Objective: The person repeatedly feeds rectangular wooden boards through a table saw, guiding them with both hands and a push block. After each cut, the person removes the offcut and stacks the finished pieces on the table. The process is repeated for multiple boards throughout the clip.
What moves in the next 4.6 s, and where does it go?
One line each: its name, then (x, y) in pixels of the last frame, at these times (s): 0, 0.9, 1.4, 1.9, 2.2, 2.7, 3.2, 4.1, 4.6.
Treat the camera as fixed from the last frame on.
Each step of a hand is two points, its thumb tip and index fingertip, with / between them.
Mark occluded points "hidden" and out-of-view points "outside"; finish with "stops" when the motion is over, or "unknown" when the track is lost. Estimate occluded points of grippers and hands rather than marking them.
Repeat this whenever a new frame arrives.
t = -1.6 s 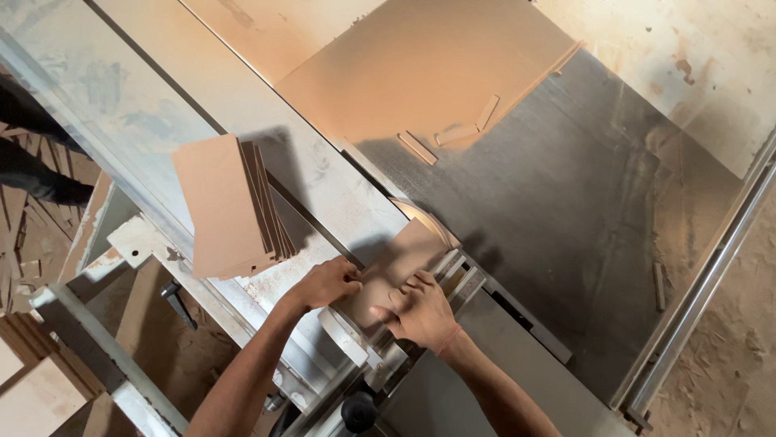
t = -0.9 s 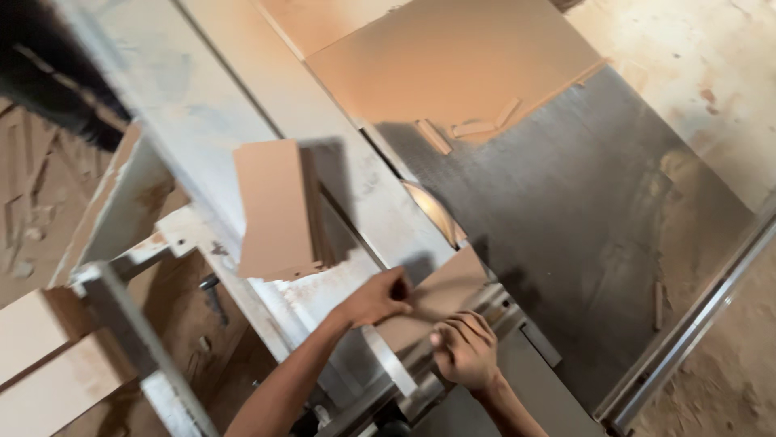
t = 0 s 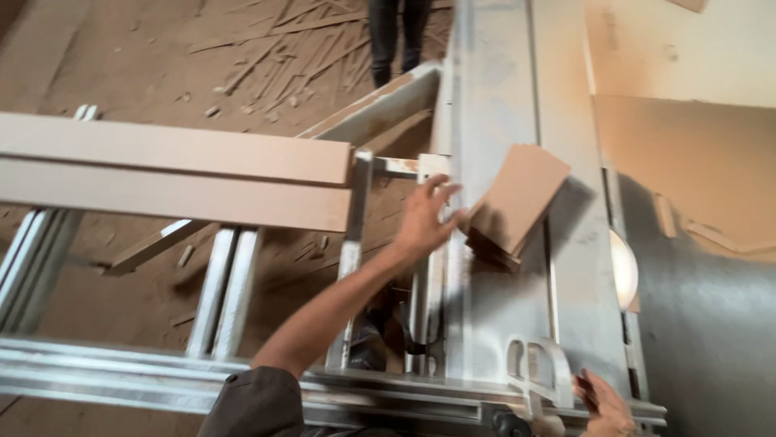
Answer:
wooden board strip: (170, 148) (181, 162) (329, 296) (483, 359) (473, 356) (503, 346) (503, 366) (762, 419) outside
metal flip stop: (542, 370) (558, 382) (542, 393) (552, 395) (548, 388) (505, 363) stops
sliding saw table with metal fence: (533, 261) (533, 261) (533, 261) (533, 261) (533, 261) (537, 264) (530, 265) (540, 279) (540, 279)
left hand: (458, 214)/(452, 187) (292, 203)/(296, 157) (405, 328)/(413, 281) (422, 337)/(420, 317) (418, 336)/(407, 320) (411, 329)/(400, 315) (411, 332)/(393, 324) (685, 331)/(695, 326) outside
right hand: (591, 378)/(596, 373) (557, 403)/(573, 379) outside/(570, 417) outside/(588, 409) outside/(581, 386) (549, 352)/(562, 358) (539, 355)/(554, 361) outside outside

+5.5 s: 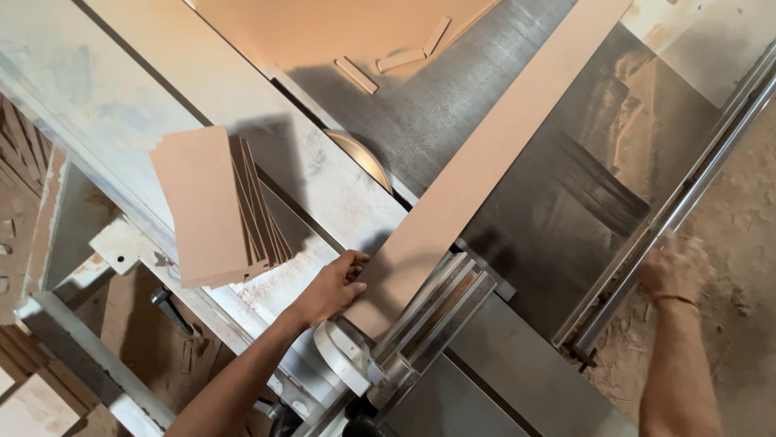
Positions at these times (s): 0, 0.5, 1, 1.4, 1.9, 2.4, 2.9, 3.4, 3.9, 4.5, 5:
wooden board strip: (491, 158) (498, 154) (507, 153) (500, 148) (522, 126) (563, 99) (566, 117) (533, 143) (485, 160) (478, 157) (515, 107)
short wooden board: hidden hidden hidden hidden hidden (388, 272) (267, 216) (191, 207) stops
sliding saw table with metal fence: (309, 237) (309, 237) (309, 238) (304, 232) (301, 240) (291, 239) (269, 248) (269, 248) (269, 248) (289, 233) (289, 242)
left hand: (363, 287)/(367, 259) (362, 295)/(360, 273) (360, 294)/(360, 279) (356, 296)/(359, 279) (361, 297)/(356, 291) (353, 287)/(350, 282) (224, 253)/(212, 228) (304, 254)/(309, 235) (351, 287)/(351, 273) (342, 296)/(342, 292) (350, 292)/(347, 282)
right hand: (660, 250)/(670, 228) (535, 147)/(549, 118) (512, 169)/(529, 135) (499, 176)/(526, 130) (492, 171)/(519, 125) (517, 157)/(551, 152) (574, 169)/(581, 177) (538, 191)/(528, 195) (526, 152)/(543, 145) (487, 169)/(505, 130) (485, 160)/(505, 121)

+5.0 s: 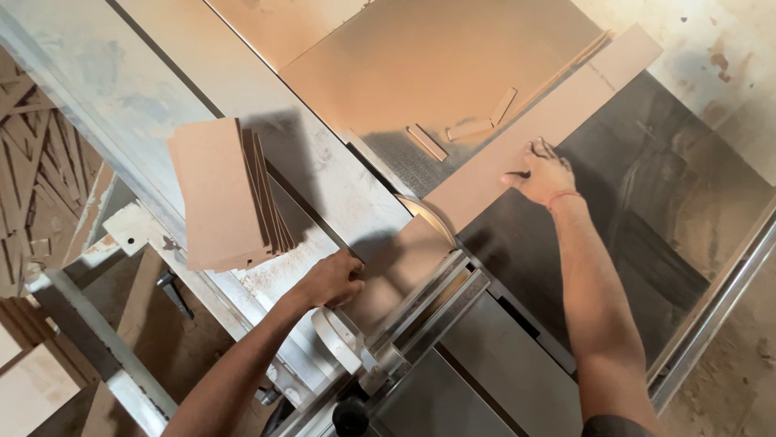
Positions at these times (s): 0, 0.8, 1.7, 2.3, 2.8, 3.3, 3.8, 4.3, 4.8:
wooden board strip: (540, 131) (593, 163) (478, 200) (472, 192) (483, 173) (536, 160) (564, 219) (585, 208) (435, 226)
short wooden board: (398, 273) (319, 199) (213, 179) (213, 179) (213, 179) (213, 179) (213, 179) hidden hidden
short wooden board: hidden hidden hidden hidden hidden (390, 271) (370, 240) (209, 171) (210, 169)
sliding saw table with metal fence: (309, 221) (289, 219) (289, 219) (304, 213) (305, 216) stops
left hand: (358, 285)/(356, 276) (268, 220)/(261, 196) (365, 263)/(371, 238) (355, 280)/(349, 267) (355, 283)/(348, 276) (359, 277)/(355, 271) (327, 250)/(328, 226) (178, 183)/(158, 166) (376, 245)/(381, 225)
right hand: (506, 178)/(529, 144) (568, 200)/(575, 210) (556, 188)/(556, 191) (504, 192)/(527, 159) (496, 187)/(521, 151) (535, 191)/(554, 155) (543, 205)/(582, 212) (606, 213)/(596, 227) (501, 228)/(491, 242)

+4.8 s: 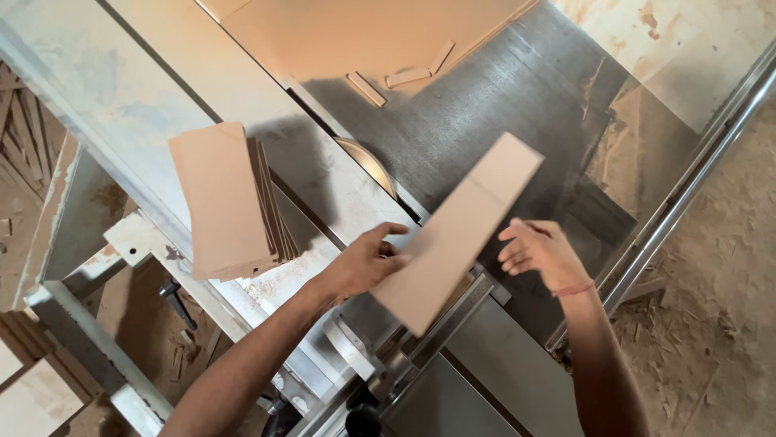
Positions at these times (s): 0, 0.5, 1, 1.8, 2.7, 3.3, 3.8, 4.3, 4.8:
wooden board strip: (458, 233) (438, 226) (442, 223) (493, 176) (548, 223) (458, 212) (421, 255) (414, 259) (412, 255)
short wooden board: hidden hidden hidden (398, 269) (231, 185) (218, 193) stops
left hand: (405, 258)/(404, 235) (374, 277)/(374, 264) (369, 286)/(369, 267) (374, 288)/(370, 272) (198, 220)/(181, 200) (324, 259)/(329, 249) (376, 273)/(368, 271) (367, 281)/(360, 282) (367, 280)/(362, 280)
right hand: (514, 225)/(506, 239) (500, 176)/(513, 145) (493, 192)/(500, 153) (513, 183)/(531, 140) (559, 168)/(566, 176) (505, 192)/(506, 178) (520, 232)/(518, 225) (451, 324)/(444, 319) (402, 303)/(419, 299)

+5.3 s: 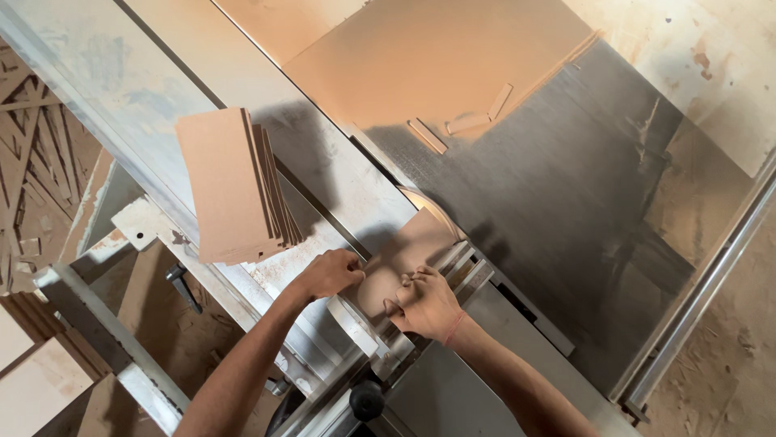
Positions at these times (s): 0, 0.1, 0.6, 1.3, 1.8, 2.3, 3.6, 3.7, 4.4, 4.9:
wooden board strip: (400, 263) (402, 263) (396, 264) (227, 173) (233, 166) stops
wooden board strip: (12, 340) (12, 340) (12, 340) (12, 340) (12, 340) outside (324, 347) (324, 347) (323, 339) (252, 279)
metal flip stop: (354, 327) (354, 327) (354, 327) (354, 327) (376, 299) (416, 292) (356, 330) stops
sliding saw table with metal fence: (318, 212) (318, 212) (319, 218) (286, 229) (294, 224) (294, 224) (329, 222) (326, 222) (321, 219) (322, 211)
left hand: (359, 277)/(355, 276) (359, 277)/(355, 275) (363, 278)/(351, 273) (201, 197)/(191, 178) (66, 271)/(18, 260) (35, 343)/outside (267, 378)/(261, 357) (269, 378)/(262, 358) (274, 359)/(260, 367) (188, 221)/(160, 200)
right hand: (390, 303)/(410, 304) (390, 303)/(408, 305) (381, 302)/(392, 300) (375, 318)/(383, 321) (380, 308)/(376, 277) (415, 307)/(416, 279) (377, 292)/(401, 278) (381, 291)/(403, 279) (386, 289)/(398, 281) (355, 297)/(376, 254)

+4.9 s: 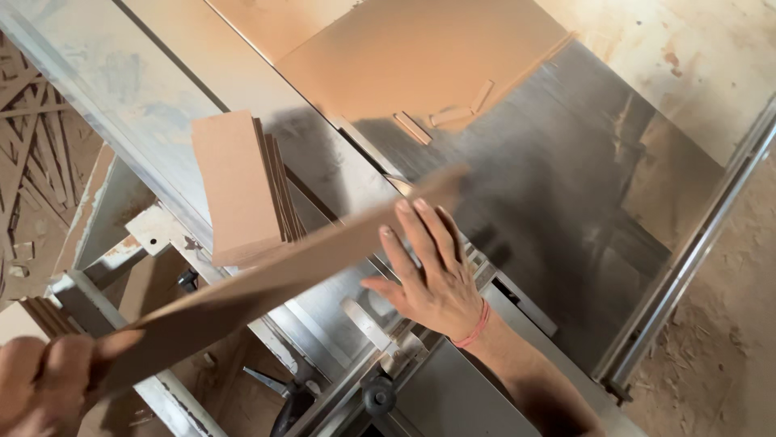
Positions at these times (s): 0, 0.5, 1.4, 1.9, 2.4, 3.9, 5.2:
wooden board strip: (261, 285) (490, 197) (518, 149) (495, 148) (499, 145) (602, 143) (501, 139)
short wooden board: hidden hidden hidden hidden hidden (314, 190) (240, 168)
sliding saw table with metal fence: (325, 212) (325, 212) (325, 212) (340, 200) (338, 204) (339, 230) (335, 213)
left hand: (212, 217)/(185, 200) (430, 250)/(430, 194) (385, 266)/(391, 250) (383, 268)/(373, 265) (382, 279)/(369, 274) (286, 209)/(281, 189) (372, 263)/(380, 252)
right hand: (372, 275)/(391, 232) (482, 366)/(483, 321) (542, 155)/(558, 146) (506, 182)/(527, 149) (502, 179)/(523, 143) (596, 211)/(613, 209) (511, 168)/(527, 143)

